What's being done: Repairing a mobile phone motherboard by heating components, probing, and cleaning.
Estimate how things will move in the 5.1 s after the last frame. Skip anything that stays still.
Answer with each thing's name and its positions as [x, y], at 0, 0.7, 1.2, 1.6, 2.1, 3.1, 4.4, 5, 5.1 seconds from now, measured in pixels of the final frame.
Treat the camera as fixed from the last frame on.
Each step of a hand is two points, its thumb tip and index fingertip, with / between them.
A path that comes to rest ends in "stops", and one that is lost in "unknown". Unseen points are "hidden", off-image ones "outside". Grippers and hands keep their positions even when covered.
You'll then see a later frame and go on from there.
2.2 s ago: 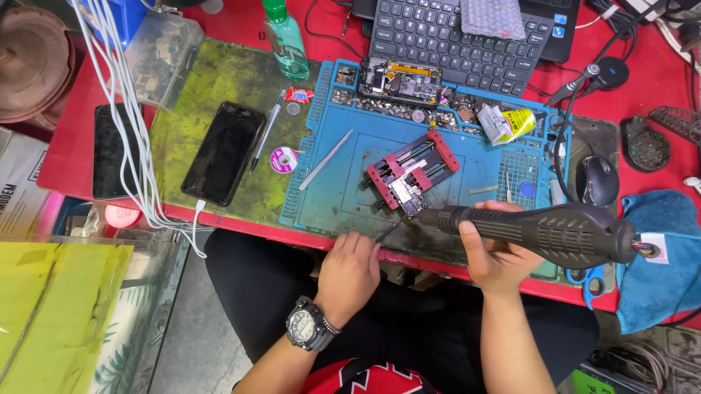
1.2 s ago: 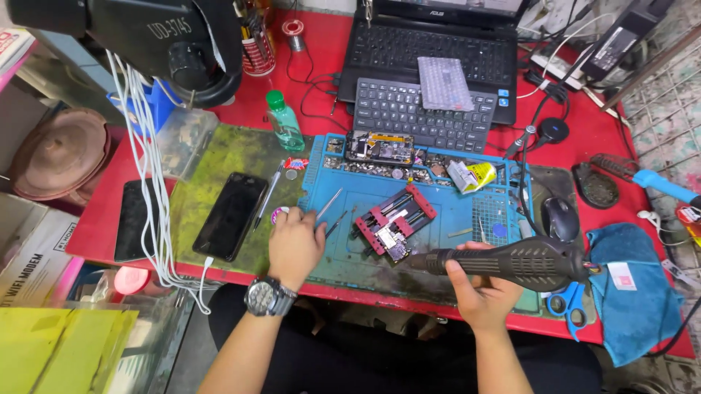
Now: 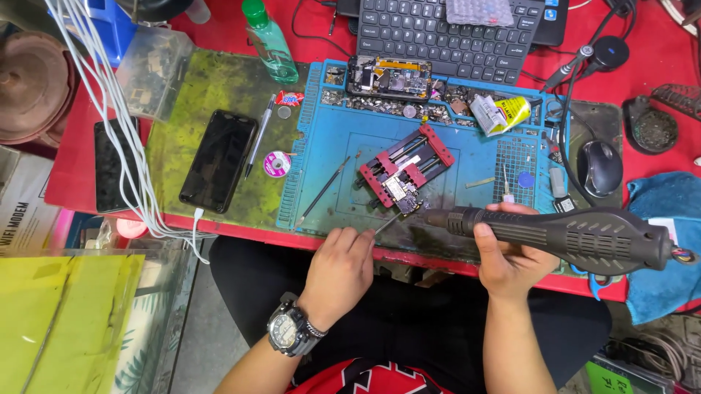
black hot air gun: [551, 233] [545, 233] [546, 234] [544, 233] [538, 232] [520, 219] [527, 227] stops
left hand: [371, 242]/[373, 235] [379, 249]/[377, 254] [379, 251]/[379, 255] [380, 253]/[378, 261] [382, 252]/[380, 252] [381, 250]/[378, 261] [380, 255]/[381, 247] stops
right hand: [476, 220]/[501, 209] [477, 227]/[497, 218] [475, 226]/[497, 218] [475, 224]/[494, 217] [470, 225]/[489, 218] [458, 214]/[476, 208] [463, 213]/[486, 203] stops

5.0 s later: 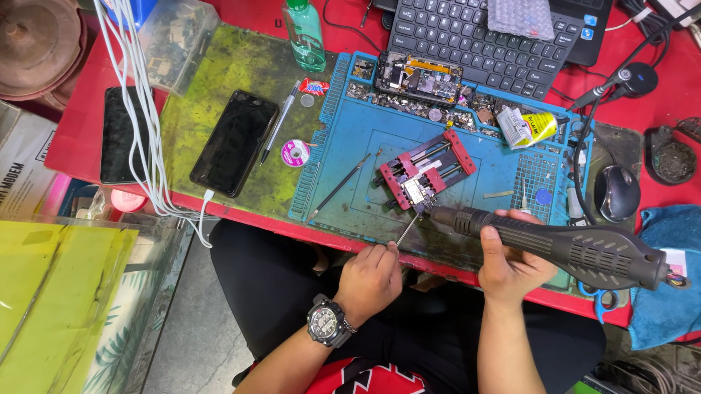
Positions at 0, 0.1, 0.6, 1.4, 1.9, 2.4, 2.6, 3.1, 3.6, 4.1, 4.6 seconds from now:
left hand: [392, 255]/[393, 248] [392, 255]/[392, 249] [392, 254]/[393, 249] [393, 255]/[393, 249] [396, 254]/[391, 264] [397, 255]/[394, 251] [396, 252]/[393, 254] [401, 254]/[393, 250] [398, 252]/[394, 251] [399, 251]/[395, 251] [391, 250]/[393, 245]

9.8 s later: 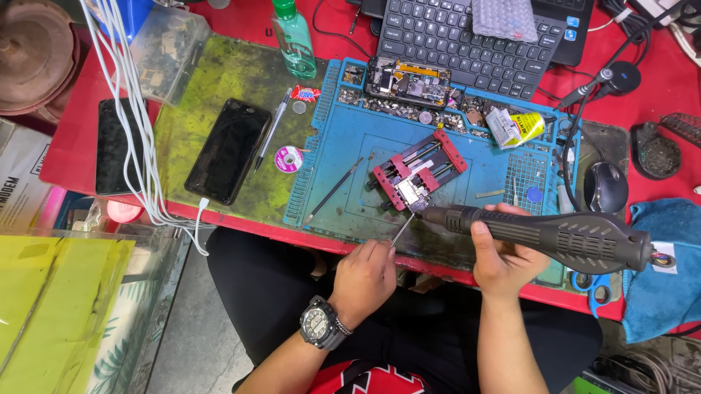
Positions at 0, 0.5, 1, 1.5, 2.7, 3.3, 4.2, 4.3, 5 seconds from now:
black hot air gun: [539, 233] [539, 231] [539, 232] [542, 235] [540, 230] [542, 216] [495, 182] [493, 182] [488, 178]
right hand: [474, 219]/[499, 210] [475, 218]/[501, 207] [476, 219]/[500, 209] [477, 221]/[502, 212] [474, 217]/[500, 207] [473, 211]/[490, 205] [451, 187]/[469, 171] [449, 186]/[467, 169] [446, 183]/[464, 165]

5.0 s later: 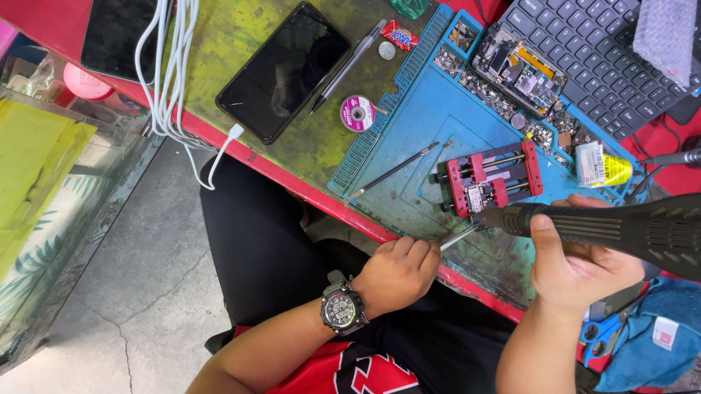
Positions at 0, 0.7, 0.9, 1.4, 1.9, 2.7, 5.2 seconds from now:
silver tweezers: [455, 239] [455, 239] [455, 239] [455, 239] [454, 240] [454, 241] [392, 165]
left hand: [438, 252]/[435, 248] [437, 250]/[431, 252] [436, 250]/[431, 253] [437, 251]/[432, 252] [437, 251]/[432, 251] [437, 252]/[433, 249] [381, 168]/[384, 153]

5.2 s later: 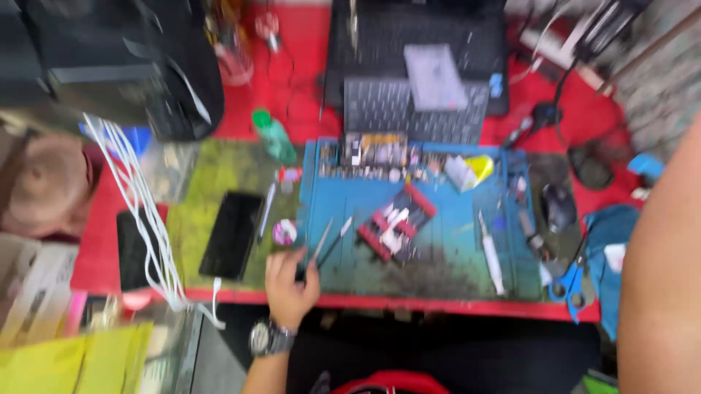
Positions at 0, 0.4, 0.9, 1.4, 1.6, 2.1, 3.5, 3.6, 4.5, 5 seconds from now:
red PCB holder with phone motherboard: [398, 223] [398, 223] [398, 223] [398, 223] [402, 229] [405, 243] stops
left hand: [311, 264]/[309, 254] [383, 279]/[374, 266] [383, 266]/[376, 262] [385, 274]/[372, 266] [383, 271]/[373, 265] [392, 285]/[375, 271] [374, 280]/[363, 255] [380, 283]/[365, 255] [379, 283]/[367, 257] [372, 277]/[367, 257]

